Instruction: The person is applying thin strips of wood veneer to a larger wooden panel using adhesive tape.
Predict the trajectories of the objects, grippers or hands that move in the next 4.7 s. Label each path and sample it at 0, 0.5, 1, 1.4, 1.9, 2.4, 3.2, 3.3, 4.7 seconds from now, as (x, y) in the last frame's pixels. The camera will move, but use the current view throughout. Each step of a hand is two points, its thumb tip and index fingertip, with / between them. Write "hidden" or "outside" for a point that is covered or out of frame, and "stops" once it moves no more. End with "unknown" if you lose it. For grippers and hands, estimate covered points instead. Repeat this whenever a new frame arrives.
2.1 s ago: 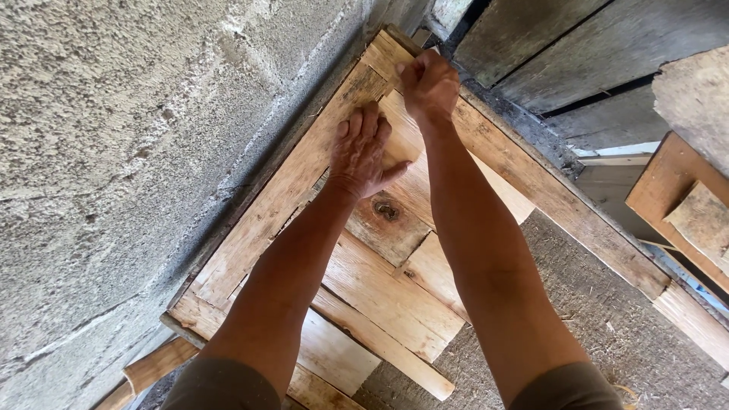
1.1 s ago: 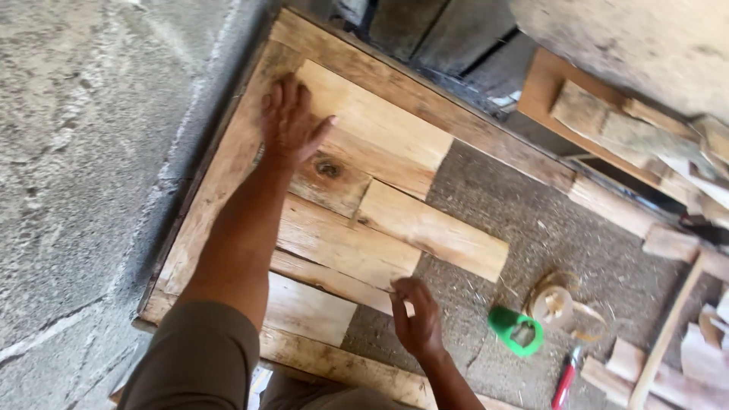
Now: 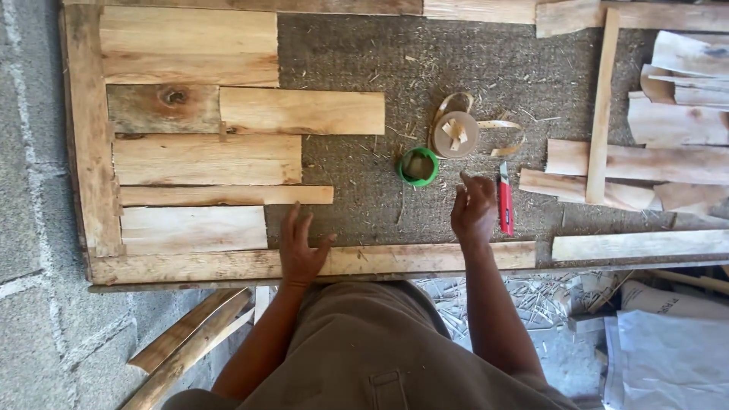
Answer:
short piece of tan paper tape: hidden hidden (460, 171) (442, 185) (433, 180) (436, 179) (441, 178) (441, 178) (376, 158)
left hand: (334, 234)/(310, 213) (374, 251)/(358, 235) (426, 207)/(416, 194) (439, 182)/(436, 180) (424, 177)/(421, 174) (429, 170)/(399, 168) (432, 173)/(422, 159) (433, 173)/(424, 158) (371, 159)/(357, 147)
right hand: (462, 188)/(461, 176) (448, 167)/(455, 151) (469, 169)/(463, 169) (449, 181)/(447, 176) (445, 178)/(451, 171) (445, 180)/(456, 170) (449, 177)/(460, 167) (449, 176)/(460, 166) (400, 167)/(398, 158)

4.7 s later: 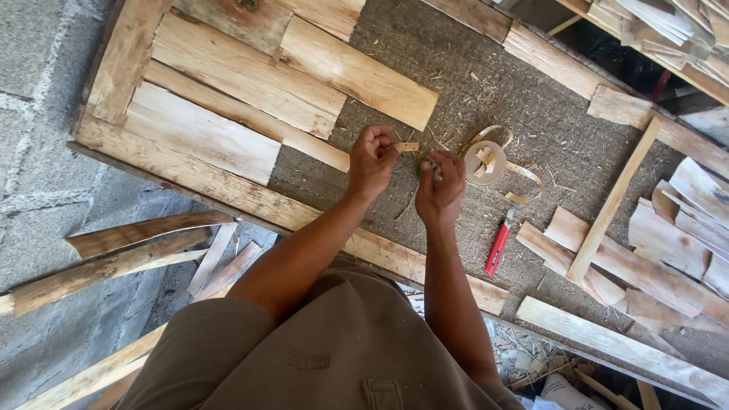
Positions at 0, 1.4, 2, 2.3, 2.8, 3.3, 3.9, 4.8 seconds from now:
short piece of tan paper tape: (407, 147) outside outside outside outside stops
left hand: (401, 146)/(392, 129) outside outside outside outside stops
right hand: (427, 164)/(429, 154) outside outside outside outside outside outside outside

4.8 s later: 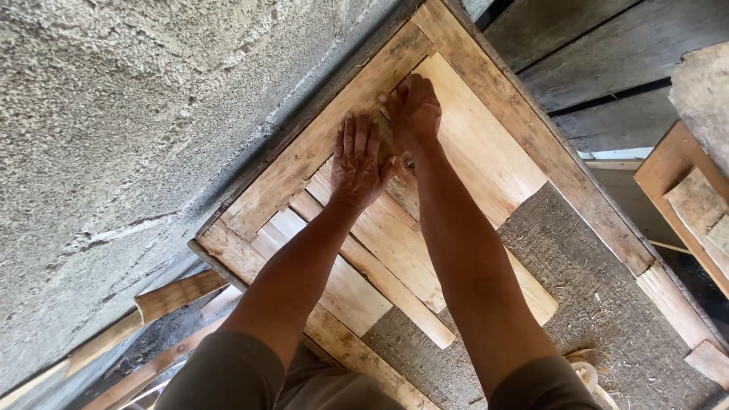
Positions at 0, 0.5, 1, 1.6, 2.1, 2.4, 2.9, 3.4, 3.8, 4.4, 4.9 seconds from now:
left hand: (391, 157)/(370, 120) (391, 158)/(371, 118) (391, 159)/(372, 117) (391, 159)/(377, 117) (393, 160)/(374, 118) (395, 157)/(376, 118) (398, 169)/(382, 129) (408, 186)/(394, 145) (398, 316)/(396, 305) outside outside
right hand: (378, 96)/(402, 90) (381, 93)/(404, 99) (383, 97)/(404, 95) (376, 98)/(403, 92) (370, 97)/(404, 85) (400, 85)/(406, 83) (407, 246)/(415, 237) outside outside outside/(555, 407) outside

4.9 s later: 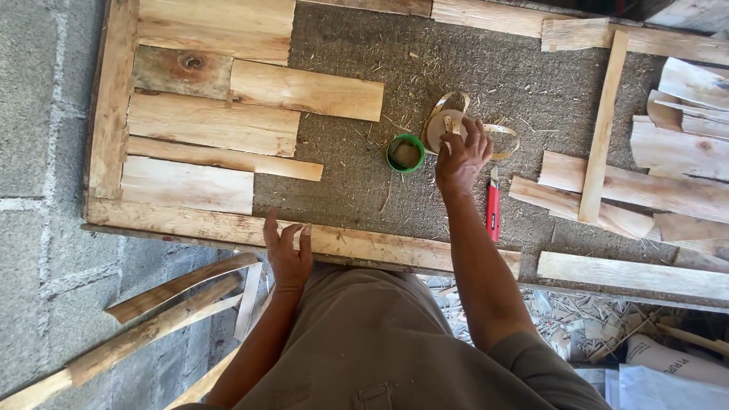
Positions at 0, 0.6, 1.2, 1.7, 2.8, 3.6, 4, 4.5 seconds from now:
short piece of tan paper tape: (449, 123) (418, 161) (411, 151) (406, 144) (421, 142) (413, 144) (404, 137) (410, 139)
left hand: (307, 229)/(301, 226) (418, 160)/(416, 155) (407, 150)/(404, 147) (397, 147)/(393, 132) (408, 142)/(383, 135) (408, 140)/(404, 130) (402, 133)/(398, 119) (402, 135)/(392, 120)
right hand: (440, 141)/(442, 136) (424, 159)/(420, 151) (418, 149)/(418, 148) (415, 143)/(425, 132) (431, 143)/(444, 137) (420, 142)/(428, 136) (423, 142)/(432, 132) (430, 152)/(418, 133)

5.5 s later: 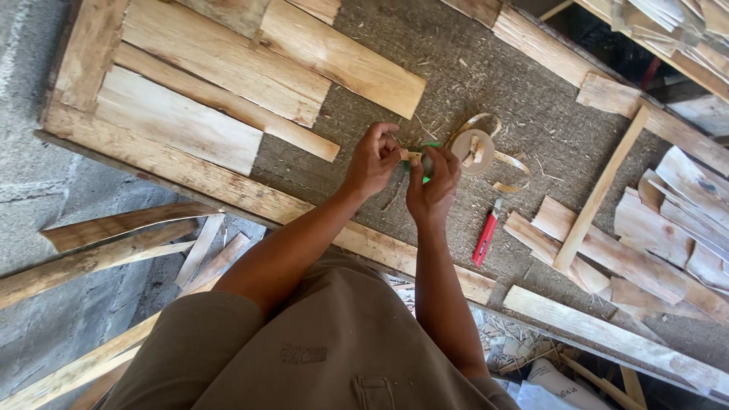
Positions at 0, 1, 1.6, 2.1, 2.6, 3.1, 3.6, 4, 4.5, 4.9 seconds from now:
short piece of tan paper tape: (411, 156) outside outside outside outside outside stops
left hand: (405, 152)/(397, 130) (283, 48)/outside (283, 43)/outside (281, 35)/outside (277, 30)/outside (277, 30)/outside (279, 33)/outside (282, 37)/outside (278, 34)/outside outside
right hand: (417, 160)/(427, 148) outside outside outside outside outside outside outside outside outside

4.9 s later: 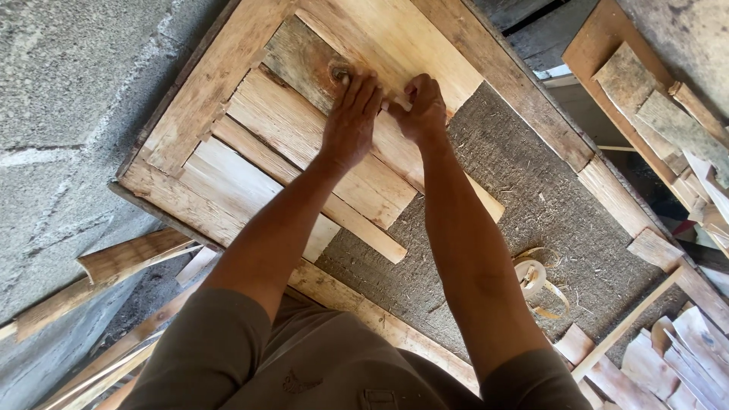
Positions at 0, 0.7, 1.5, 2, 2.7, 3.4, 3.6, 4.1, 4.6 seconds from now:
left hand: (366, 107)/(377, 77) (380, 121)/(377, 81) (378, 121)/(390, 90) (380, 120)/(390, 92) (378, 120)/(372, 75) (385, 127)/(374, 70) (382, 134)/(376, 72) (414, 314)/(416, 269) (419, 333)/(410, 306)
right hand: (385, 103)/(408, 91) (390, 87)/(414, 89) (387, 91)/(413, 92) (389, 82)/(413, 90) (382, 111)/(408, 83) (388, 297)/(393, 292) (423, 335)/(429, 329) (494, 369)/(504, 367) (492, 381)/(500, 378)

